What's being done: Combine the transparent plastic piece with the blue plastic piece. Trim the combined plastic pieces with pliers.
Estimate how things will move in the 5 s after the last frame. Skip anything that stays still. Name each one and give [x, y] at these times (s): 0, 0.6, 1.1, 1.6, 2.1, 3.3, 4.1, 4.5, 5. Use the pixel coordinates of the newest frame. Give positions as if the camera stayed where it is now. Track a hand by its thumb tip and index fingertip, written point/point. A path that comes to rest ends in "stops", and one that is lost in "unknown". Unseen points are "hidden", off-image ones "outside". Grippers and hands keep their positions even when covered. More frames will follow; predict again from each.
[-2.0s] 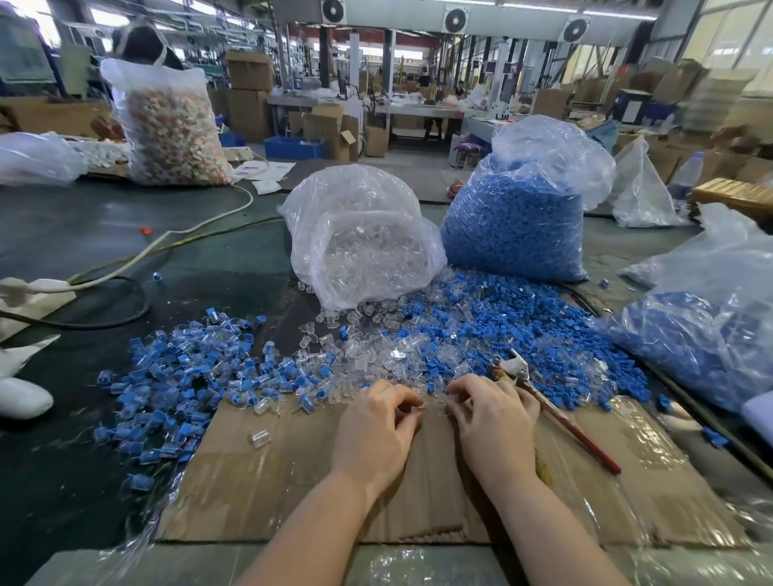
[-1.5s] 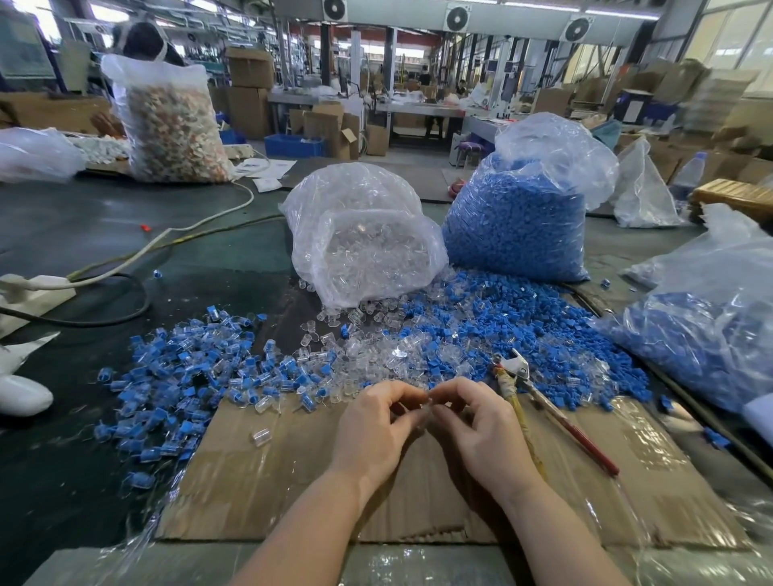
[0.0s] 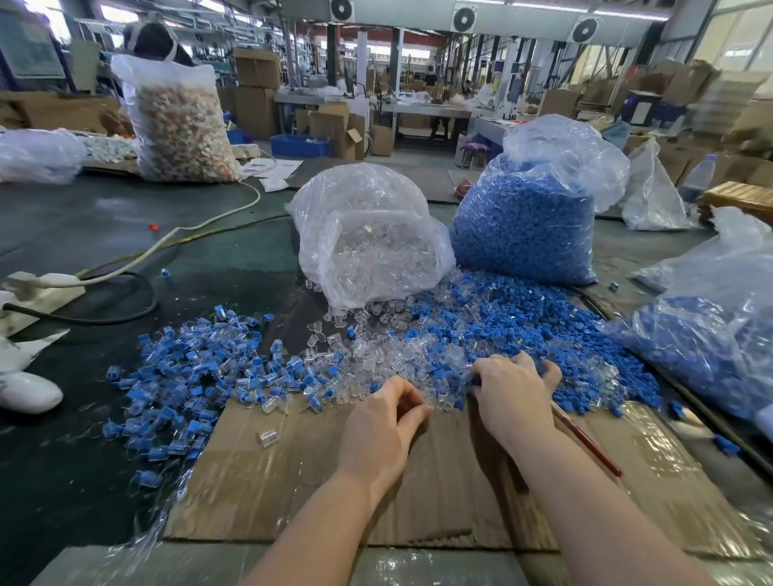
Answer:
pliers with red and yellow handles: [559, 416] [559, 416] [559, 416] [559, 416] [559, 416] [538, 413] [467, 419] [462, 425] [457, 423]
transparent plastic piece: [424, 405] [424, 403] [420, 400] [427, 412] [426, 409] [425, 407] [407, 374] [397, 364] [395, 362]
blue plastic piece: hidden [455, 387] [436, 404] [434, 411] [433, 410] [431, 410] [412, 372] [402, 362] [399, 361]
left hand: [430, 402]/[427, 403] [428, 403]/[430, 405] [423, 402]/[425, 400] [430, 412]/[436, 410] [425, 405]/[436, 404] [429, 405]/[432, 406] [408, 376]/[410, 373] [394, 359]/[399, 362] [390, 354]/[395, 358]
right hand: [485, 376]/[469, 373] [452, 375]/[457, 382] [439, 409]/[441, 409] [431, 413]/[440, 421] [426, 419]/[427, 402] [502, 403]/[553, 383] [459, 410]/[468, 438] [453, 452]/[461, 449] [454, 451]/[433, 442]

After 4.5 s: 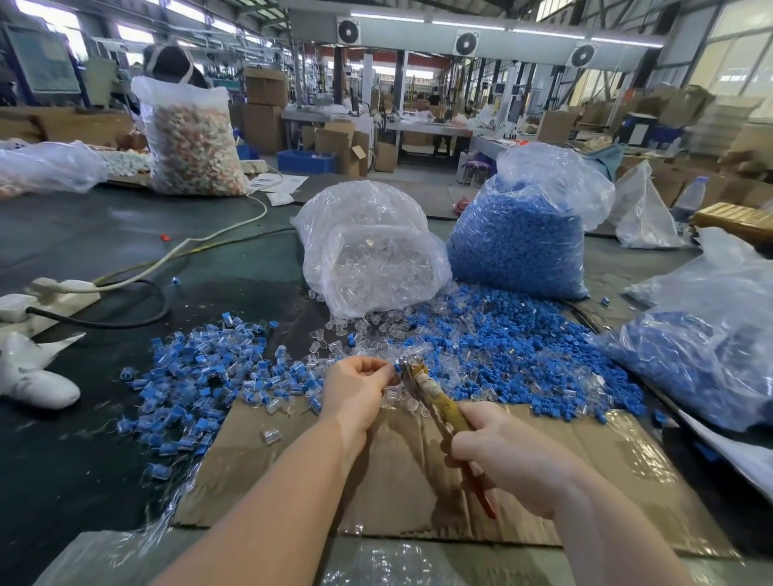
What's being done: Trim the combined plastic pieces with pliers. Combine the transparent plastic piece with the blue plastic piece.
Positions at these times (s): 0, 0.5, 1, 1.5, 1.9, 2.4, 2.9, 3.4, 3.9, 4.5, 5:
pliers with red and yellow handles: [447, 416] [443, 415] [446, 413] [514, 397] [572, 418] [575, 427] stops
transparent plastic piece: [394, 369] [392, 367] [395, 369] [328, 349] hidden hidden hidden hidden hidden hidden hidden
blue plastic piece: [399, 367] [395, 366] [399, 368] [332, 350] hidden hidden hidden hidden hidden hidden hidden
left hand: [391, 364]/[396, 367] [387, 359]/[391, 363] [391, 362]/[396, 364] [320, 341]/[323, 342] [238, 363]/[255, 348] [398, 383]/[403, 372] [423, 396]/[431, 366] [412, 397]/[421, 374] [407, 394]/[415, 375] [415, 401]/[422, 389] [420, 410]/[424, 385]
right hand: [443, 449]/[450, 446] [445, 449]/[425, 439] [454, 437]/[429, 423] [491, 417]/[511, 375] [548, 424]/[593, 400] [517, 403]/[515, 376] [497, 390]/[487, 373] [492, 384]/[483, 376] [490, 392]/[487, 383] [477, 394]/[476, 379] [483, 387]/[475, 380]

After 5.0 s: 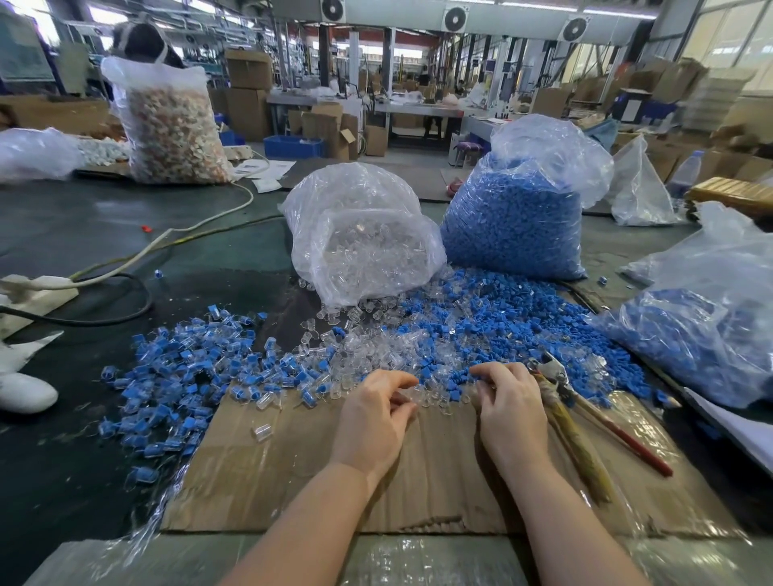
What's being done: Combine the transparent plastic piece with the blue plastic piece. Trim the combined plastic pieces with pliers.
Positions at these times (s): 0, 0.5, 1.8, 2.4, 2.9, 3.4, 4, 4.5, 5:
pliers with red and yellow handles: [579, 414] [579, 414] [579, 414] [579, 414] [579, 414] [564, 407] [438, 401] [436, 404] [440, 409]
transparent plastic piece: [411, 396] [412, 391] [413, 393] [412, 394] [411, 389] [407, 382] [393, 368] stops
blue plastic piece: hidden [445, 377] [420, 390] [419, 394] [417, 388] [410, 381] [398, 365] stops
left hand: [416, 400]/[420, 374] [415, 389]/[420, 379] [410, 392]/[418, 390] [410, 389]/[418, 388] [412, 390]/[413, 389] [406, 383]/[406, 377] [393, 372]/[393, 370] stops
right hand: [482, 374]/[472, 366] [444, 384]/[439, 373] [416, 402]/[429, 402] [407, 404]/[413, 387] [484, 375]/[516, 349] [553, 396]/[569, 408] [426, 383]/[441, 410] [439, 426]/[430, 419] [439, 418]/[437, 419]

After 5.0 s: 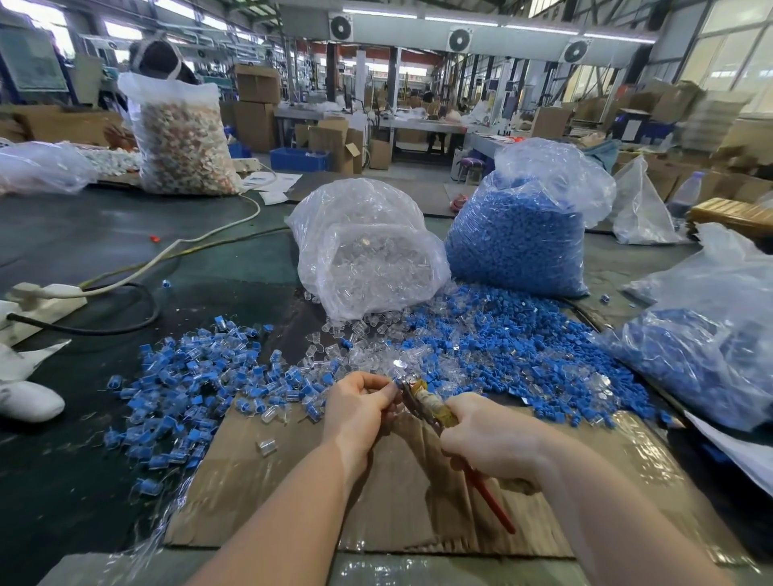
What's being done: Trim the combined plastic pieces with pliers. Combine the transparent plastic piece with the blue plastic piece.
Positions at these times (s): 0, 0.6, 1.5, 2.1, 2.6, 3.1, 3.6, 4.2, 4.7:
pliers with red and yellow handles: [449, 426] [449, 424] [553, 421] [560, 427] stops
left hand: [395, 388]/[395, 385] [391, 385]/[397, 384] [292, 353]/[301, 343] [434, 404]/[456, 373] [420, 407]/[425, 396] [410, 403]/[414, 392] [413, 397]/[414, 397] [408, 401]/[415, 389] [411, 407]/[415, 390]
right hand: [444, 435]/[443, 436] [429, 450]/[428, 422] [521, 414]/[563, 386] [497, 395]/[480, 383] [487, 391]/[463, 390] [461, 389]/[453, 387] [457, 399]/[453, 401] [455, 404]/[447, 396] [438, 401]/[443, 410]

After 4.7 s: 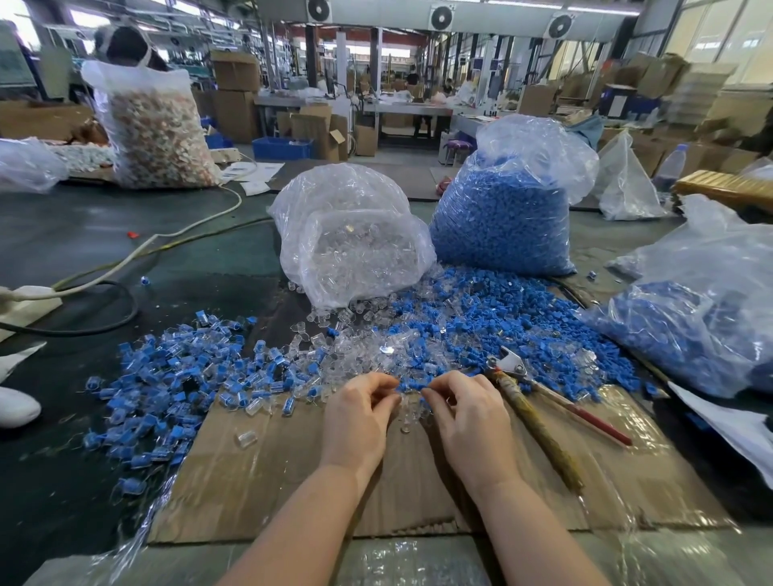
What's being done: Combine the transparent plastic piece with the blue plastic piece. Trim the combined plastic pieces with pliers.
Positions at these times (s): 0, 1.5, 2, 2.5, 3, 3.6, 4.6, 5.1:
pliers with red and yellow handles: [541, 406] [541, 406] [541, 406] [534, 398] [501, 380] [431, 393] [458, 378] [521, 404]
transparent plastic piece: [397, 390] [401, 392] [403, 393] [400, 384] [391, 367] [380, 354] [349, 349] hidden
blue plastic piece: [422, 388] [409, 393] [409, 394] [405, 384] [395, 365] [384, 352] [353, 350] hidden
left hand: [397, 393]/[400, 376] [400, 391]/[405, 389] [407, 393]/[407, 390] [398, 386]/[398, 382] [390, 369]/[389, 365] [376, 352]/[378, 352] [345, 343]/[345, 345] [245, 349]/[256, 339]
right hand: [424, 386]/[428, 394] [410, 405]/[406, 387] [409, 403]/[408, 389] [510, 391]/[558, 375] [484, 365]/[512, 383] [419, 416]/[427, 413] [435, 400]/[442, 389] [487, 397]/[524, 373]

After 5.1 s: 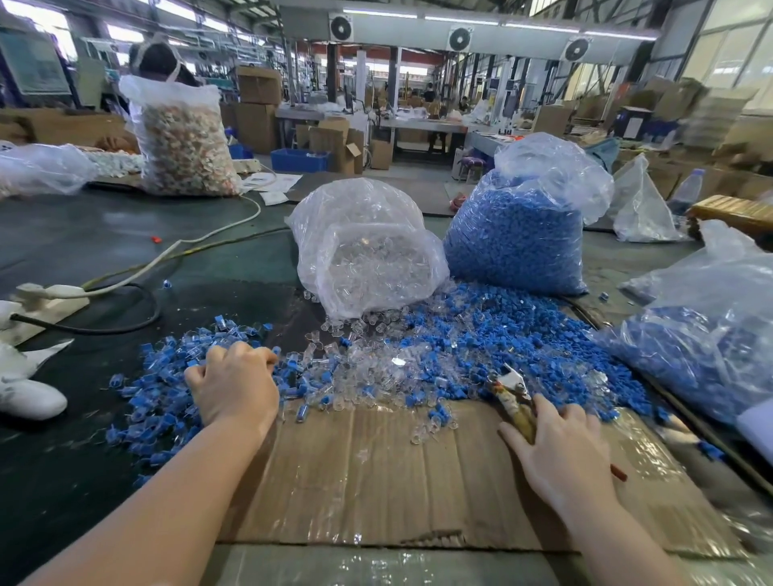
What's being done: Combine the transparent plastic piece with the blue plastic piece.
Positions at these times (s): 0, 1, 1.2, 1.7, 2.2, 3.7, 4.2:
left hand: [263, 354]/[273, 345] [420, 410]/[421, 385] [412, 404]/[417, 393] [410, 400]/[418, 386] [412, 401]/[417, 391] [414, 402]/[420, 377] [417, 408]/[417, 396]
right hand: [498, 413]/[535, 391] [447, 409]/[431, 390] [449, 409]/[433, 389] [448, 408]/[425, 379] [447, 409]/[433, 403] [450, 408]/[449, 411] [452, 411]/[449, 412]

